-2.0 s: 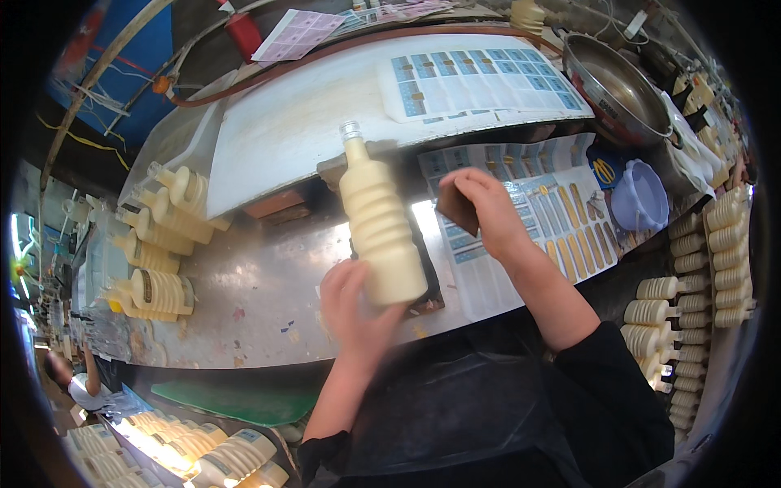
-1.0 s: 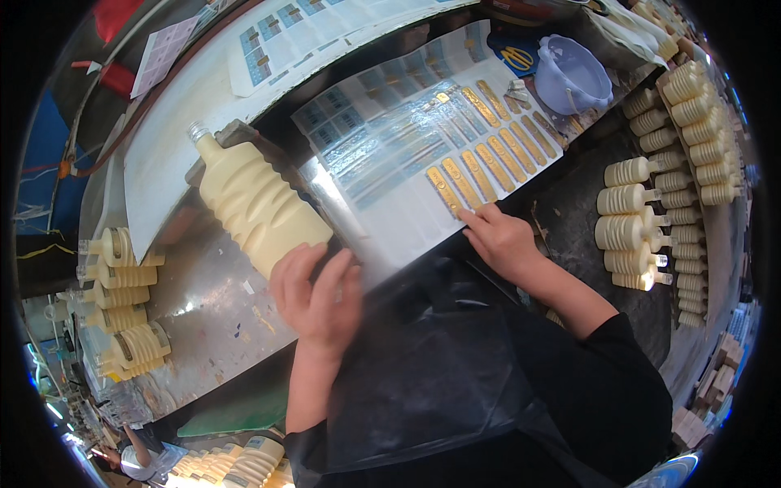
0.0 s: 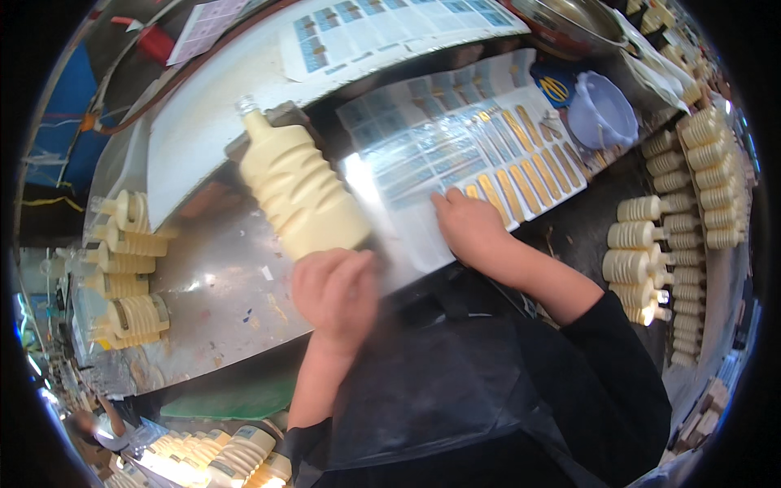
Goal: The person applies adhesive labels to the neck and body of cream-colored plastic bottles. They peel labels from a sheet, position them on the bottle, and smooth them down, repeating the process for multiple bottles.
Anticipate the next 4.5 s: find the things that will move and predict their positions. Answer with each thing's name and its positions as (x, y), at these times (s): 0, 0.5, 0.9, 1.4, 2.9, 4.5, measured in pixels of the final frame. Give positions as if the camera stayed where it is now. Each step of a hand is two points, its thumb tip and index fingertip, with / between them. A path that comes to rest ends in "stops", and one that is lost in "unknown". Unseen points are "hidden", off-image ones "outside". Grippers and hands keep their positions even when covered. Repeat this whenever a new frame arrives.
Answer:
cream ribbed bottle: (301, 193) (301, 194) (307, 190) (299, 201) (315, 202) (315, 198)
brown scraper card: hidden hidden (493, 254) hidden (353, 184) (359, 180)
narrow blue and gold label strip: (455, 223) (437, 236) (441, 236) (270, 161) (292, 165) (297, 159)
left hand: (362, 259)/(365, 253) (327, 246)/(297, 228) (342, 247)/(303, 218) (259, 205)/(243, 180) (264, 160)/(266, 160) (263, 166)/(261, 159)
right hand: (447, 220)/(439, 202) (464, 270)/(453, 247) (438, 229)/(446, 232) (303, 152)/(293, 152) (296, 146)/(310, 137) (301, 147)/(311, 134)

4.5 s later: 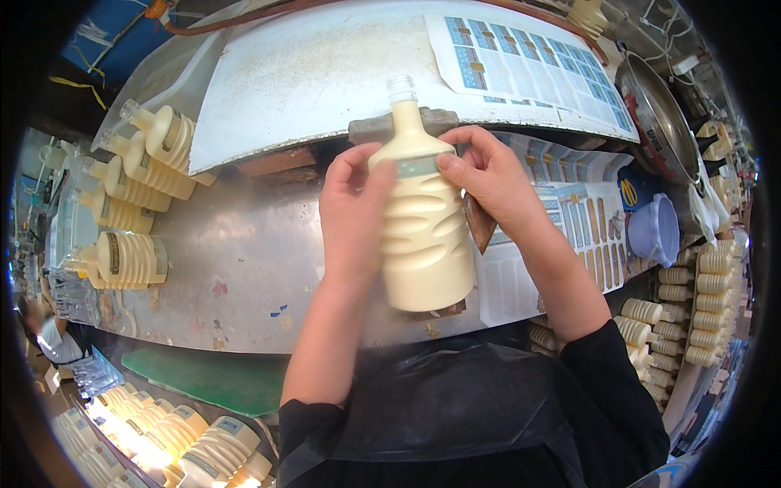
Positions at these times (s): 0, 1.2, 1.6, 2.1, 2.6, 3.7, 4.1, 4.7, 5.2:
brown scraper card: (480, 223) (487, 213) (483, 222) (469, 234) (478, 253) (465, 229) (465, 231) (488, 245) (492, 225)
narrow blue and gold label strip: (415, 167) (416, 168) (406, 169) (402, 173) (397, 173) (401, 174) (402, 172) (402, 171) (421, 166)
left hand: (388, 162)/(379, 150) (371, 162)/(374, 151) (362, 166)/(371, 151) (368, 166)/(371, 153) (394, 190)/(369, 160) (363, 168)/(366, 157) (368, 167)/(367, 153) (399, 209)/(382, 176) (402, 189)/(356, 161)
right hand: (437, 162)/(440, 148) (455, 142)/(440, 143) (453, 152)/(430, 144) (435, 164)/(427, 151) (458, 176)/(432, 158) (429, 156)/(440, 153) (431, 155)/(439, 153) (470, 164)/(448, 155) (457, 157)/(448, 153)

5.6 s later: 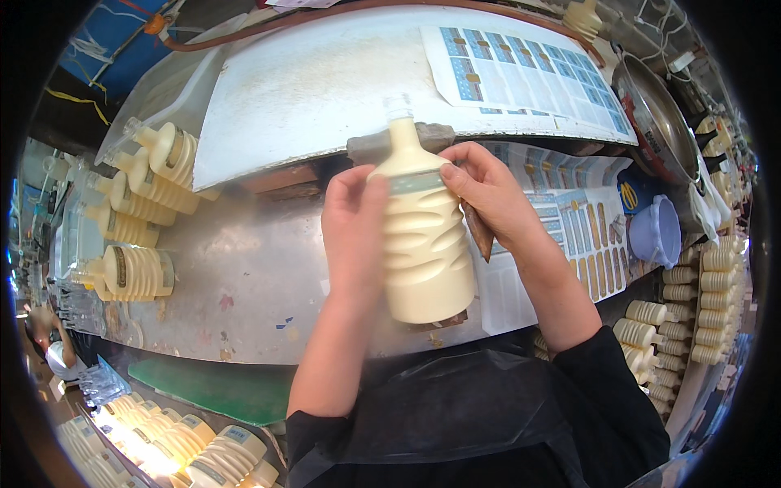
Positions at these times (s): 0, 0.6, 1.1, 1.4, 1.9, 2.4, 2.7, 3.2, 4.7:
brown scraper card: (478, 231) (473, 238) (459, 133) (421, 139) (435, 138) (399, 125) (417, 140) (454, 137) (447, 125)
narrow blue and gold label strip: (415, 183) (411, 184) (411, 180) (400, 186) (405, 185) (405, 185) (405, 185) (411, 183) (402, 175)
left hand: (374, 174)/(374, 170) (378, 175)/(374, 172) (352, 168)/(368, 164) (368, 174)/(369, 171) (357, 178)/(376, 168) (358, 178)/(384, 167) (356, 170)/(375, 165) (360, 177)/(370, 170) (357, 184)/(348, 170)
right hand: (439, 168)/(437, 162) (434, 171)/(436, 165) (467, 120)/(459, 102) (434, 138)/(437, 109) (454, 130)/(451, 101) (413, 137)/(410, 94) (430, 140)/(429, 103) (465, 139)/(469, 110) (453, 138)/(455, 105)

